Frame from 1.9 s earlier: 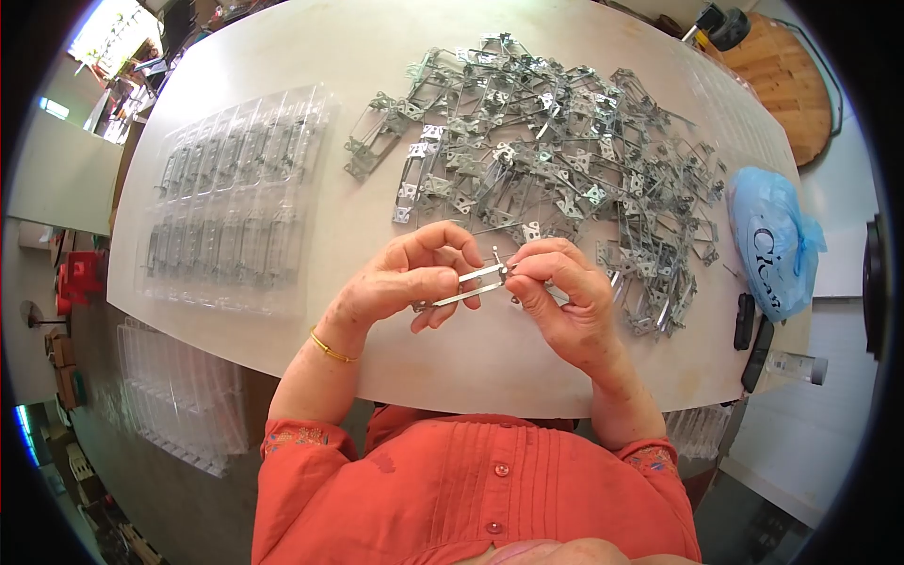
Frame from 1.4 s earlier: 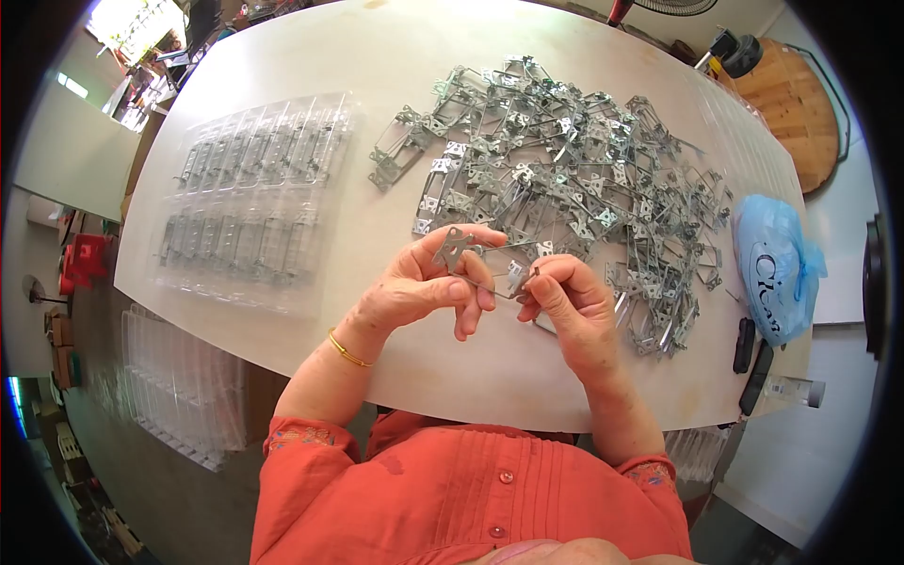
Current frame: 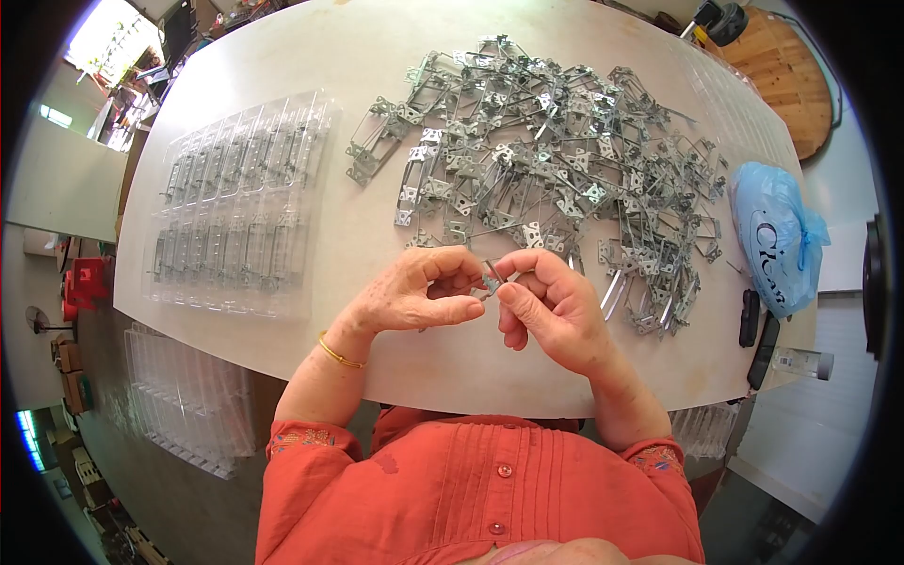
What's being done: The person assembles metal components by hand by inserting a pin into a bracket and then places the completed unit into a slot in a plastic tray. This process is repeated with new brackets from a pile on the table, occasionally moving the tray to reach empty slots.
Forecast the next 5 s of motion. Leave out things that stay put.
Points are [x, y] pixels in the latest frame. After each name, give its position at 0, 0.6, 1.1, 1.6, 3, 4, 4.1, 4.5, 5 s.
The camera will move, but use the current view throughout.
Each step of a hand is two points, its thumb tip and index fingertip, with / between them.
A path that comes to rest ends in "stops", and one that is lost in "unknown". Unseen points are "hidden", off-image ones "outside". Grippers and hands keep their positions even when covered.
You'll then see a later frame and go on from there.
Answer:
metal bracket: [469, 291] [472, 333] [452, 297] [458, 306] [436, 324] [478, 274] [479, 276] [479, 299] [488, 270]
thin metal pin: [493, 271] [503, 270] [513, 270] [512, 283] [509, 289] hidden hidden hidden hidden
left hand: [482, 312]/[478, 285] [478, 354]/[478, 324] [455, 276]/[485, 290] [458, 293]/[491, 305] [414, 313]/[465, 318] [475, 290]/[479, 275] [477, 293]/[481, 280] [488, 306]/[497, 277] [471, 272]/[474, 258]
right hand: [509, 289]/[502, 278] [508, 293]/[513, 299] [531, 285]/[537, 267] [513, 289]/[523, 277] [517, 295]/[514, 286] [528, 282]/[523, 280] [528, 273]/[526, 268] [522, 289]/[520, 278] [556, 268]/[554, 256]

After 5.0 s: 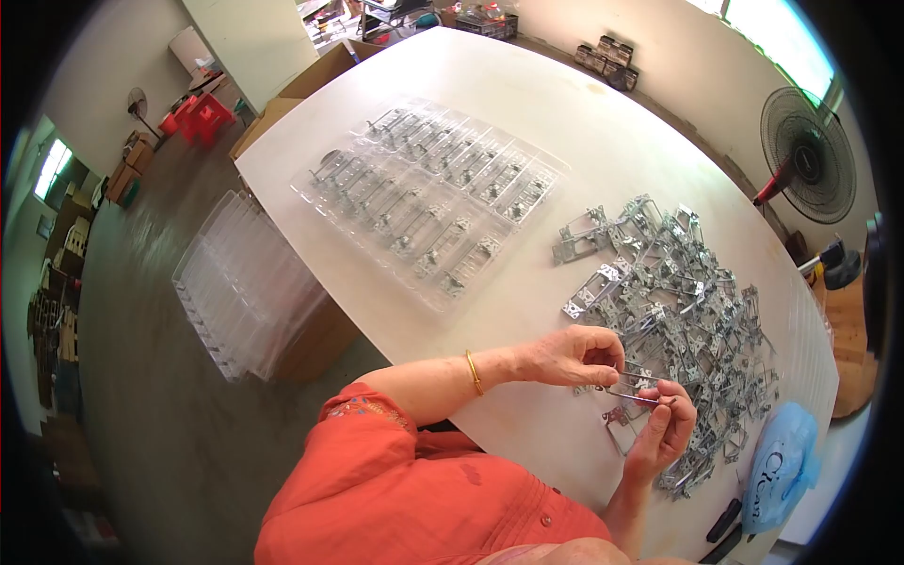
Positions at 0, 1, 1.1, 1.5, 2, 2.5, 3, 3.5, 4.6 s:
metal bracket: [626, 386] [611, 380] [601, 368] [553, 442] [511, 429] [482, 421] [478, 424] [479, 432] [476, 435]
thin metal pin: hidden [629, 421] [611, 430] [591, 422] [540, 392] [497, 380] [492, 385] [493, 386] [479, 391]
clear plastic slotted tray: [250, 282] [250, 282] [250, 282] [250, 282] [250, 282] [243, 277] [227, 276] [242, 161] [432, 185]
left hand: [616, 380]/[619, 372] [619, 382]/[617, 371] [616, 374]/[614, 364] [616, 385]/[607, 386] [237, 271]/[237, 272] [214, 294]/[213, 286] [188, 295]/[190, 292] [205, 200]/[203, 200] [390, 177]/[385, 179]
right hand: [666, 408]/[668, 400] [649, 419]/[654, 410] [631, 431]/[636, 422] [591, 431]/[589, 425] [542, 401]/[540, 398] [503, 384]/[494, 383] [498, 387]/[492, 388] [502, 394]/[495, 396] [490, 402]/[484, 407]

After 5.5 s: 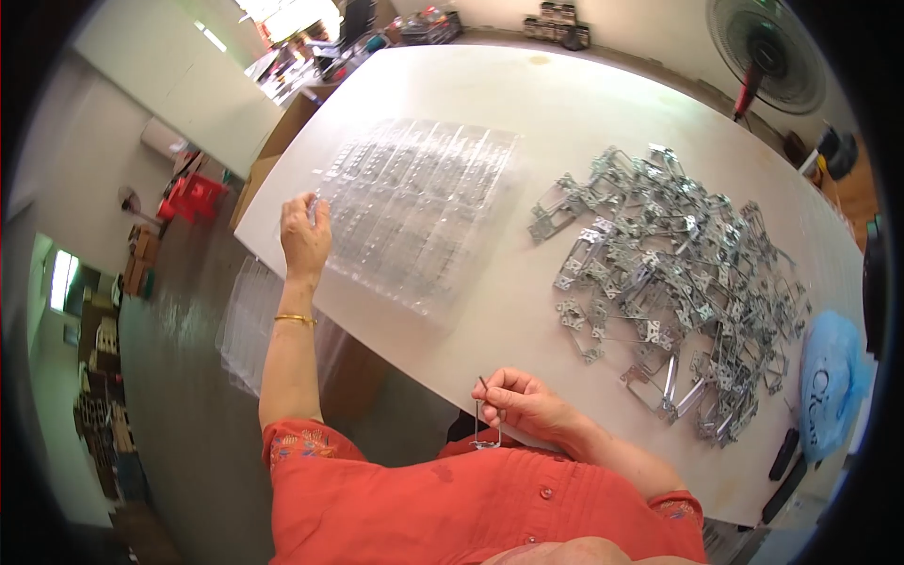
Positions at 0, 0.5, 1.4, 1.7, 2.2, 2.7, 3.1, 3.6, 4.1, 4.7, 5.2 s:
metal bracket: [489, 422] [483, 427] [484, 420] [493, 408] [529, 389] [646, 341] [627, 349] [615, 362] [609, 344] [612, 340] [613, 352]
thin metal pin: [483, 383] [484, 384] [484, 384] [509, 361] [561, 355] [687, 324] [664, 310] [654, 331] [644, 335] [642, 336] [637, 343]
left hand: [330, 205]/[320, 204] [274, 241]/[280, 244] [284, 231]/[290, 235] [304, 261]/[298, 248] [523, 375]/[520, 332] [625, 352]/[636, 335] [627, 323]/[641, 356] [623, 334]/[632, 369] [618, 323]/[627, 348] [620, 346]/[623, 338] [613, 361]/[620, 349]
right hand: [494, 389]/[488, 394] [491, 389]/[491, 394] [492, 387]/[494, 391] [515, 370]/[508, 375] [568, 368]/[562, 362] [683, 340]/[682, 328] [662, 325]/[667, 317] [653, 343]/[661, 334] [650, 349]/[654, 342] [646, 351]/[650, 343] [642, 351]/[639, 350]

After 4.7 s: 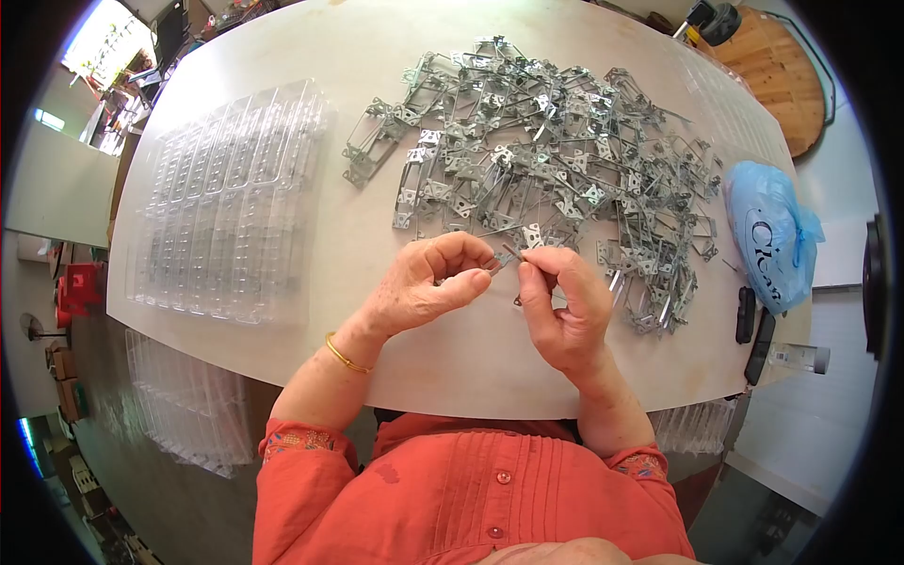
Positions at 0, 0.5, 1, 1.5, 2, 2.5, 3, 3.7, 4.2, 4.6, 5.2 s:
metal bracket: [477, 271] [485, 284] [491, 300] [469, 286] [471, 288] [471, 295] [484, 315] [463, 238] [492, 259] [477, 287] [471, 277]
thin metal pin: [513, 254] [511, 263] [560, 246] [530, 262] [516, 257] [514, 276] [502, 280] [542, 251] [545, 249] [509, 273] [545, 256]
left hand: [489, 276]/[493, 262] [489, 295]/[495, 277] [493, 316]/[504, 306] [466, 257]/[501, 279] [469, 261]/[499, 280] [473, 272]/[496, 288] [490, 321]/[505, 299] [453, 252]/[458, 206] [464, 266]/[477, 231] [474, 256]/[475, 285] [460, 242]/[467, 277]
right hand: [527, 271]/[527, 260] [520, 273]/[517, 271] [565, 245]/[562, 253] [536, 275]/[549, 261] [524, 276]/[534, 268] [517, 287]/[532, 276] [512, 292]/[524, 283] [562, 255]/[557, 254] [538, 262]/[557, 261] [515, 282]/[538, 285] [546, 267]/[562, 258]

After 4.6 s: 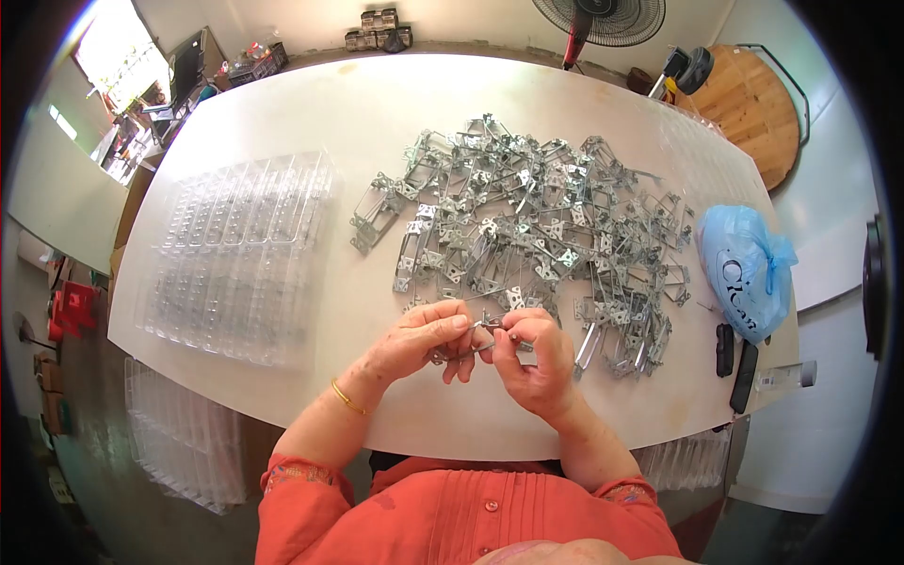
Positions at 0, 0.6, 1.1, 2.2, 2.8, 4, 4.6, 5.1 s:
metal bracket: [466, 339] [461, 330] [464, 338] [474, 322] [465, 341] [455, 341] [456, 341] [466, 348]
thin metal pin: [493, 326] [522, 312] [504, 314] [491, 327] hidden [502, 315] [502, 317] [484, 322]
left hand: [464, 313]/[465, 338] [452, 302]/[458, 331] [465, 315]/[467, 341] [478, 343]/[483, 310] [480, 352]/[489, 324] [457, 318]/[475, 306] [457, 323]/[472, 304] [472, 348]/[489, 311]
right hand: [498, 335]/[516, 335] [524, 321]/[536, 312] [512, 326]/[523, 320] [501, 330]/[500, 338] [499, 328]/[502, 314] [510, 326]/[524, 320] [505, 330]/[518, 324] [497, 336]/[511, 329]

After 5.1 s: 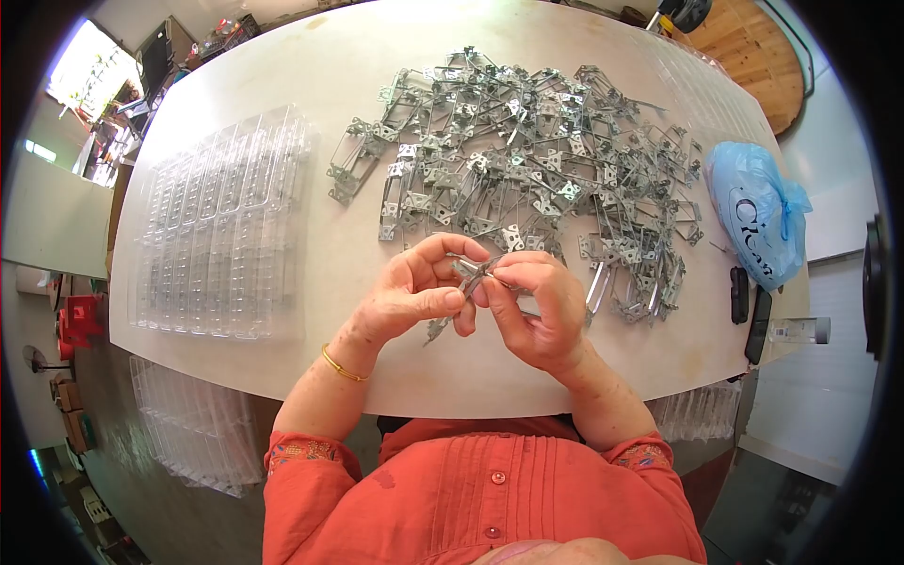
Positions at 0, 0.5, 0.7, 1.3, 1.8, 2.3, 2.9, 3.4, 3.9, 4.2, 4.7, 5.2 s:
metal bracket: [458, 298] [444, 269] [437, 252] [440, 241] [458, 255] [462, 258] [465, 265] [466, 261] [468, 267] [474, 272] [474, 272] [464, 269]
thin metal pin: [476, 267] [499, 256] [509, 251] [498, 257] [518, 254] [534, 251] [512, 249] [504, 241] [500, 255] [495, 252] [543, 240] [524, 249]
left hand: [464, 299]/[482, 254] [444, 278]/[456, 225] [431, 258]/[435, 203] [428, 263]/[413, 204] [403, 234]/[433, 220] [432, 238]/[439, 252] [437, 247]/[445, 261] [445, 266]/[441, 270] [466, 291]/[451, 285] [468, 295]/[456, 289] [461, 280]/[455, 278] [439, 260]/[444, 264]
right hand: [492, 282]/[507, 273] [517, 269]/[526, 263] [524, 264]/[536, 255] [507, 261]/[517, 253] [509, 263]/[526, 254] [524, 258]/[539, 245] [516, 259]/[529, 254] [518, 258]/[529, 256] [517, 254]/[513, 255] [504, 265]/[501, 252] [544, 248]/[552, 235] [525, 258]/[537, 246]

